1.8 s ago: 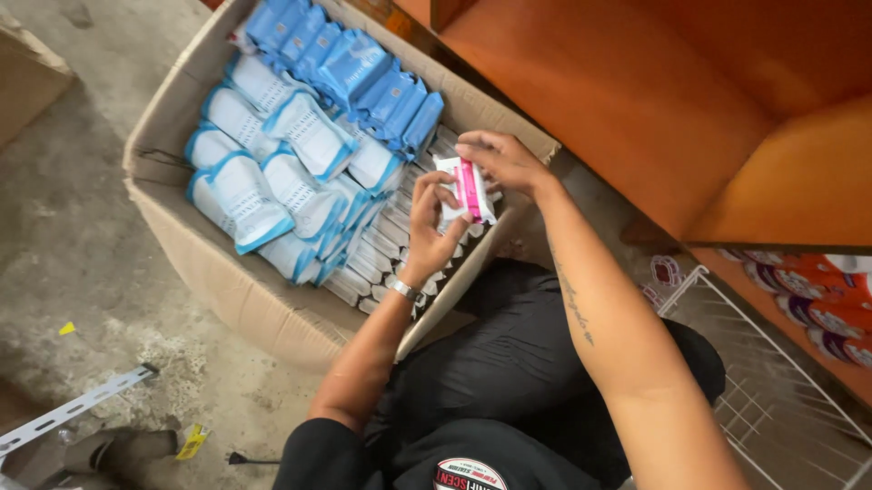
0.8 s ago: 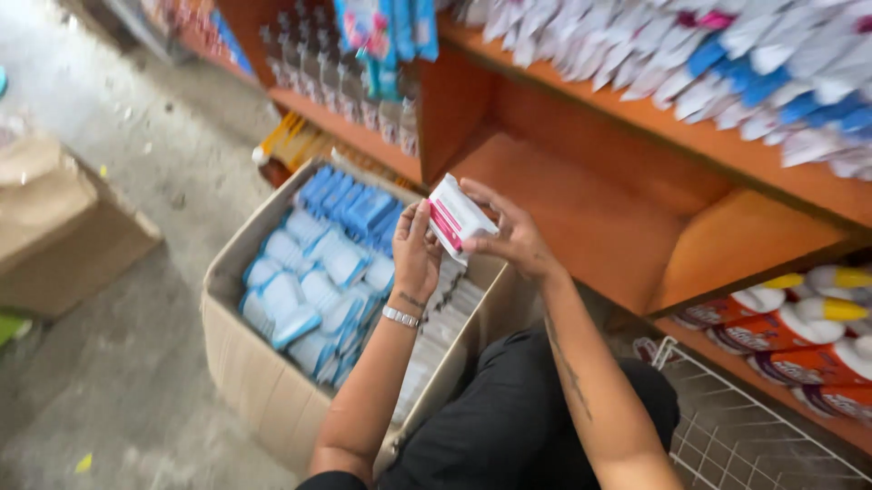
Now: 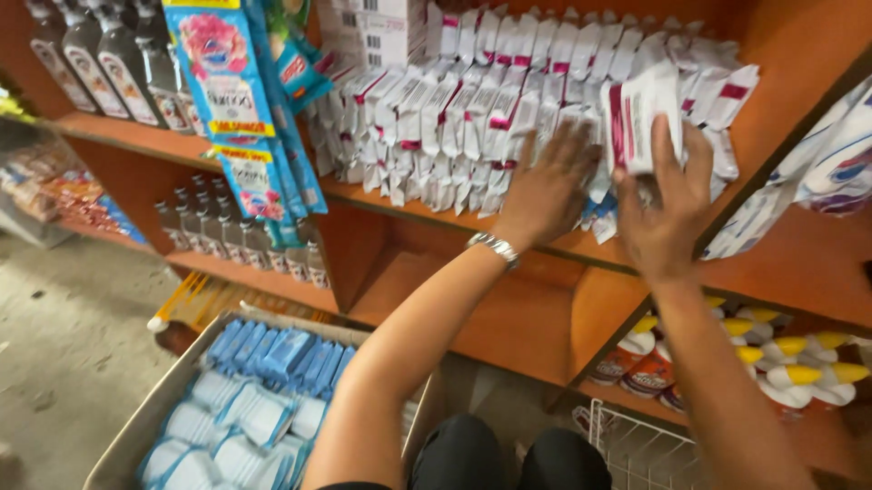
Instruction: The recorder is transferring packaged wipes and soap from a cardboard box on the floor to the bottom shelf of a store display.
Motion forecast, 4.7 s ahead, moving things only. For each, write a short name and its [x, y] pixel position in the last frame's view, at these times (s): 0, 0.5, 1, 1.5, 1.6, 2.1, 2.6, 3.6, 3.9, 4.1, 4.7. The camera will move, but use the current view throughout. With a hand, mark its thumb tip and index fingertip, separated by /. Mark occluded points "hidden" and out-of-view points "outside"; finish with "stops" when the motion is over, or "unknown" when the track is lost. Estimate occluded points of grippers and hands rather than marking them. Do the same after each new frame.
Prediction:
white and pink soap packet: [643, 122] [648, 49] [629, 67] [628, 77] [630, 75] hidden hidden hidden hidden hidden hidden
left hand: [586, 187]/[597, 142] [644, 191]/[614, 118] [649, 187]/[608, 115] [648, 186]/[607, 123] [649, 187]/[609, 122] [645, 181]/[611, 115] [646, 197]/[614, 114] [377, 419]/[365, 400] [398, 445]/[396, 419] [400, 456]/[412, 424] [411, 481]/[418, 437]
right hand: [619, 166]/[662, 118] [636, 97]/[650, 36] [628, 99]/[639, 76] [616, 98]/[633, 64] [613, 100]/[630, 63] [613, 93]/[625, 47] [637, 81]/[666, 19] [356, 372]/[350, 368] [389, 415]/[388, 407] [395, 416]/[395, 404] [398, 414]/[399, 403]

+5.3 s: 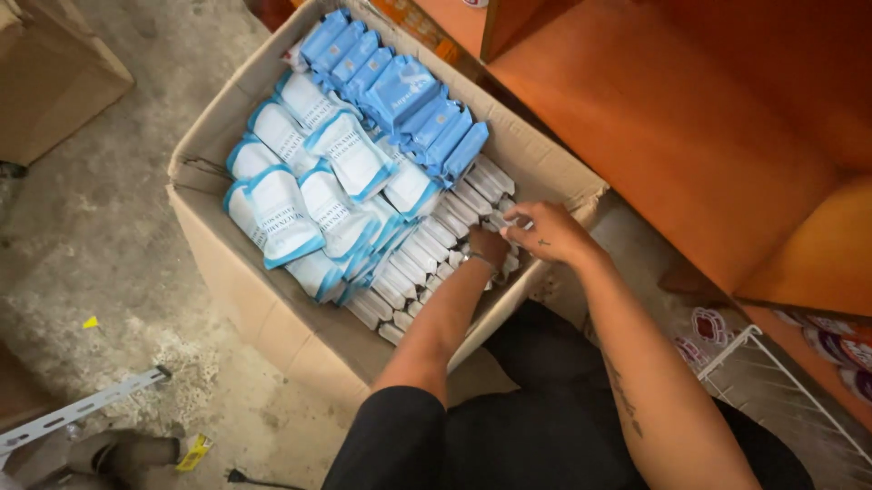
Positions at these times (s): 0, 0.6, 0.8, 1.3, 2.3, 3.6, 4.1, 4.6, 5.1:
white and pink soap packet: hidden [498, 218] [471, 205] [519, 184] outside hidden hidden hidden hidden
left hand: [502, 254]/[497, 247] [504, 235]/[493, 217] [466, 200]/[474, 207] [503, 189]/[544, 230] unknown
right hand: [503, 232]/[507, 215] [502, 217]/[504, 199] [499, 213]/[504, 188] [552, 187]/[530, 152] outside unknown

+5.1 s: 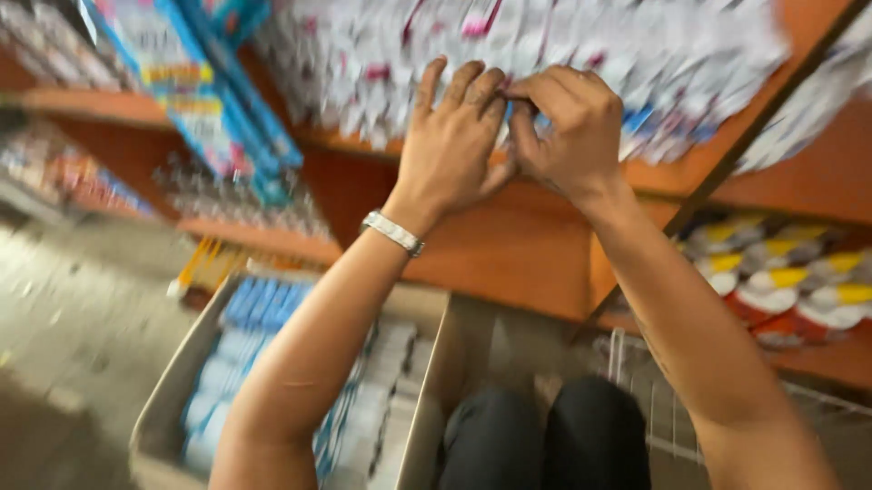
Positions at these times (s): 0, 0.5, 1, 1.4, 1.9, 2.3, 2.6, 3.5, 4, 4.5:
white and pink soap packet: hidden hidden hidden hidden [383, 379] [353, 380] [351, 362] [471, 201] [593, 188] outside
left hand: [513, 155]/[499, 93] [375, 330]/[371, 309] [401, 394]/[405, 383] [422, 390]/[423, 382] [377, 380]/[382, 381] [342, 381]/[368, 384] [307, 366]/[355, 353] [442, 117]/[436, 170] [578, 65]/[540, 23] [582, 74]/[539, 39]
right hand: [523, 103]/[514, 93] [370, 310]/[362, 297] [401, 377]/[398, 360] [404, 376]/[399, 364] [402, 370]/[377, 342] [372, 382]/[347, 359] [355, 364]/[355, 343] [511, 242]/[488, 188] [622, 238]/[612, 166] [609, 30]/outside

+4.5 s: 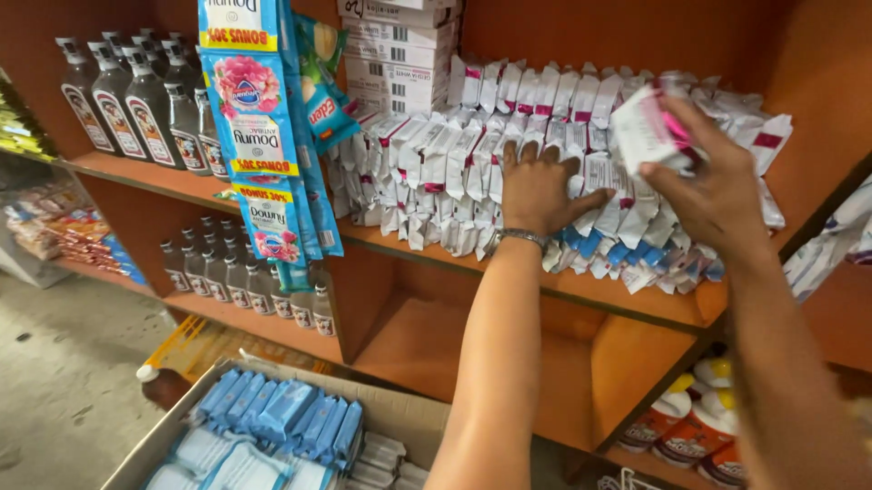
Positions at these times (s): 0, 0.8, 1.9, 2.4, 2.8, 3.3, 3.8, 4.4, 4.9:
white and pink soap packet: hidden hidden hidden hidden hidden hidden hidden [375, 457] [356, 450]
left hand: [614, 197]/[573, 168] [614, 195]/[571, 171] [569, 199]/[562, 159] [425, 367]/[421, 349] [389, 460]/[388, 447] outside outside [362, 464]/[375, 459] [330, 461]/[336, 447]
right hand: [648, 166]/[676, 97] [596, 144]/[602, 120] [581, 180]/[570, 157] [422, 348]/[414, 338] [386, 440]/[385, 430] [395, 457]/[395, 446] [400, 460]/[397, 446] outside/[370, 419] [369, 416]/[366, 440]

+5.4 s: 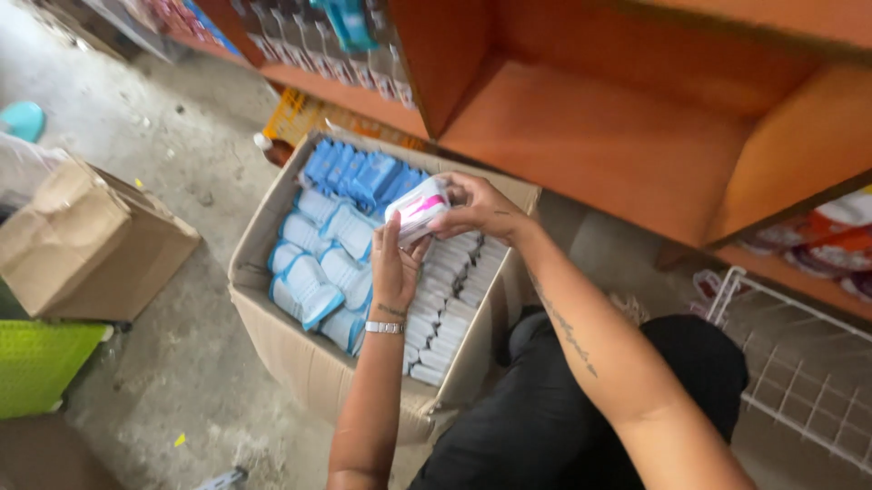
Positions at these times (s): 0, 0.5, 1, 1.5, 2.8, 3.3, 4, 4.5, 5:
white and pink soap packet: [420, 210] [547, 88] [720, 37] outside outside hidden hidden hidden hidden
left hand: [390, 220]/[396, 220] [503, 6]/[505, 36] outside outside outside outside outside outside unknown
right hand: [438, 224]/[426, 185] [591, 127]/[551, 89] [744, 123]/[709, 57] outside outside outside outside outside [551, 68]/[542, 53]

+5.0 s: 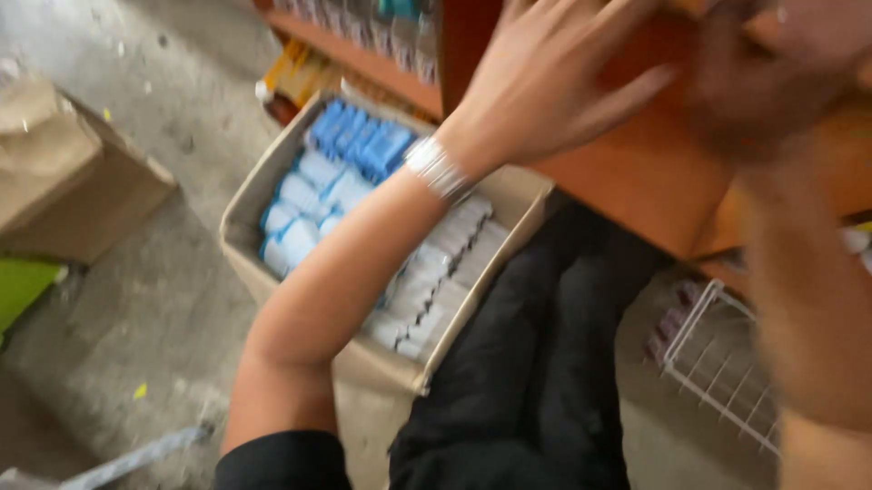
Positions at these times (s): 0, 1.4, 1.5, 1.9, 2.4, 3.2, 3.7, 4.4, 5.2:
white and pink soap packet: hidden hidden hidden hidden hidden [439, 273] [445, 271] [598, 152] outside
right hand: [617, 64]/[611, 45] [463, 276]/[465, 275] [466, 274]/[468, 273] [463, 272]/[466, 270] [459, 273]/[461, 269] [443, 275]/[441, 237] [456, 247]/[449, 239] [639, 191]/[625, 110] outside

